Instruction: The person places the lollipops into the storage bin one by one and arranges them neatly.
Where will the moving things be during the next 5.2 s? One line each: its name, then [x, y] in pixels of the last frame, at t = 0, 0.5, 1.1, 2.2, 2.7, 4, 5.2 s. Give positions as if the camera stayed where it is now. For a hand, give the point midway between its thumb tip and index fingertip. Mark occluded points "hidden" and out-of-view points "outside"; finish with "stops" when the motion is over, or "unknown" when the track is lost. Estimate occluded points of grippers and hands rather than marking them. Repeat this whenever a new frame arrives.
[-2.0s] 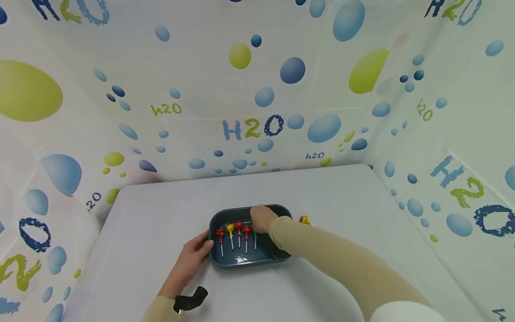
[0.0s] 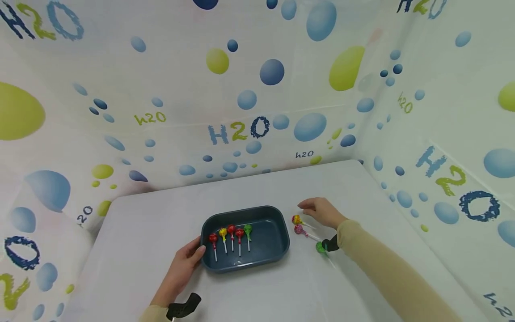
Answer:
yellow lollipop: [300, 222] [297, 220] [298, 219] [257, 222] [257, 231] [255, 233] [256, 229]
right hand: [294, 208] [289, 218] [291, 217] [250, 215] [248, 219] [247, 222] [297, 189]

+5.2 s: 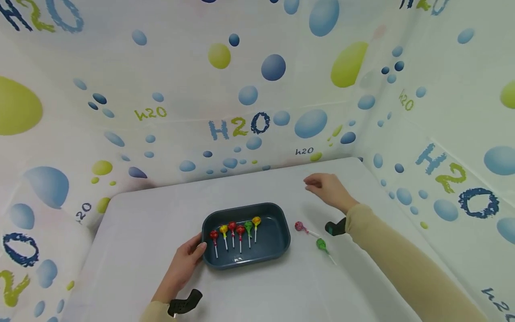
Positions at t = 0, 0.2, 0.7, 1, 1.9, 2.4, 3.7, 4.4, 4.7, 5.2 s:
pink lollipop: [303, 229] [303, 229] [303, 229] [302, 228] [294, 202] [262, 207] [266, 227] stops
right hand: [298, 186] [306, 196] [292, 221] [291, 225] [284, 199] [253, 203] [260, 217] stops

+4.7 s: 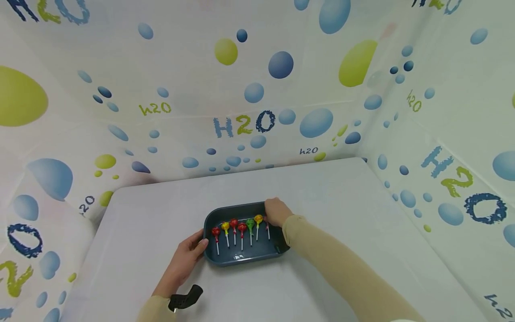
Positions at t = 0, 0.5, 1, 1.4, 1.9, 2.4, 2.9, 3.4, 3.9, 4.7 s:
green lollipop: [326, 247] [326, 247] [326, 247] [326, 247] [326, 247] [326, 247] [326, 247] [326, 247] [321, 229] [275, 212]
right hand: [262, 216] [262, 217] [261, 218] [260, 218] [260, 213] [297, 190] [314, 231] [315, 241] [311, 224] [266, 205]

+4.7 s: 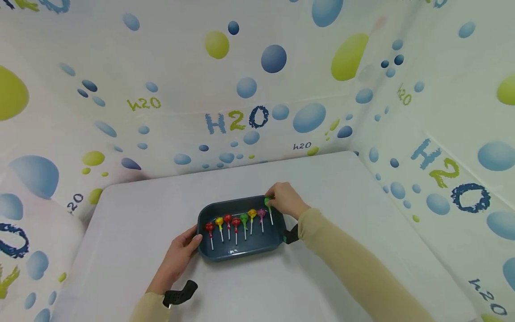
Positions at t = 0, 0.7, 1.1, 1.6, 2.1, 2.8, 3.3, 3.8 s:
green lollipop: [269, 207] [269, 223] [269, 224] [271, 227] [273, 229] [264, 224] [273, 225] [274, 227]
right hand: [260, 200] [262, 208] [260, 209] stops

